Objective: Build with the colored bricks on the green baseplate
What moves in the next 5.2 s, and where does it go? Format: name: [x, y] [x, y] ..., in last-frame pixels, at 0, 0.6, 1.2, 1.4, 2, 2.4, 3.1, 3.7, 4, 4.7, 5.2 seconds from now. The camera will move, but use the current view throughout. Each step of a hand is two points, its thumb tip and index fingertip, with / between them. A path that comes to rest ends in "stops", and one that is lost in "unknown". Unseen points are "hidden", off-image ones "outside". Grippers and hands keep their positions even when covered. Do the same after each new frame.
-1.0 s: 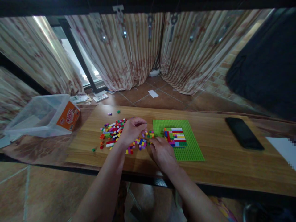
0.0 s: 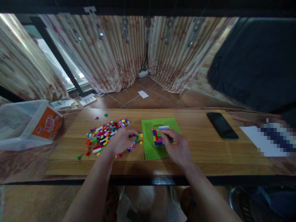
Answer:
left hand: [136, 138]/[140, 138] [151, 138]/[155, 129] [154, 136]/[156, 126] [154, 135]/[155, 127] [154, 135]/[154, 128] [145, 129]/[147, 125] [134, 144]/[139, 145] [151, 141]/[154, 143] [153, 140]/[154, 142] stops
right hand: [163, 134]/[158, 133] [168, 132]/[163, 130] [171, 131]/[167, 129] [171, 131]/[168, 129] [170, 134]/[166, 131] [168, 134]/[164, 131] stops

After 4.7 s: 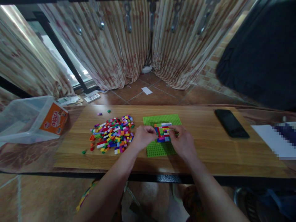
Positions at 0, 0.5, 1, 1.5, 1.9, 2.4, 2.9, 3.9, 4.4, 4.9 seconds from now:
left hand: [156, 137]/[156, 137] [156, 137]/[157, 137] [140, 143]/[145, 143] [146, 137]/[149, 140] [155, 137]/[156, 140] [156, 139]/[158, 137] [156, 139]/[159, 136] [156, 137]/[158, 133] [156, 136]/[157, 133] [143, 128]/[144, 126]

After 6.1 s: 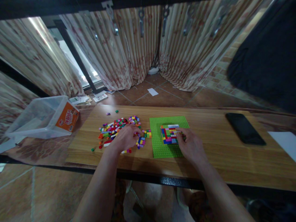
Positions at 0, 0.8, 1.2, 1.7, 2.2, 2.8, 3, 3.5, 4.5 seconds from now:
left hand: [135, 136]/[142, 136] [159, 139]/[161, 142] [163, 140]/[163, 143] [167, 143]/[164, 142] [168, 142]/[164, 141] [165, 136]/[160, 137] [149, 127]/[148, 131] [135, 141]/[142, 140] [139, 140]/[142, 141]

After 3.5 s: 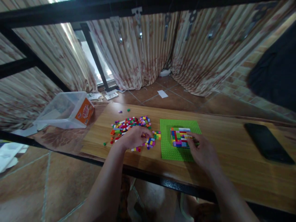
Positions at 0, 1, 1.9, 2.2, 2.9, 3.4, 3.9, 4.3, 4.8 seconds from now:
left hand: [145, 140]/[152, 140] [149, 140]/[152, 142] [156, 138]/[156, 140] [179, 144]/[179, 144] [177, 144]/[179, 144] [175, 143]/[177, 148] [170, 139]/[172, 140] [147, 132]/[152, 134] [152, 136]/[156, 138]

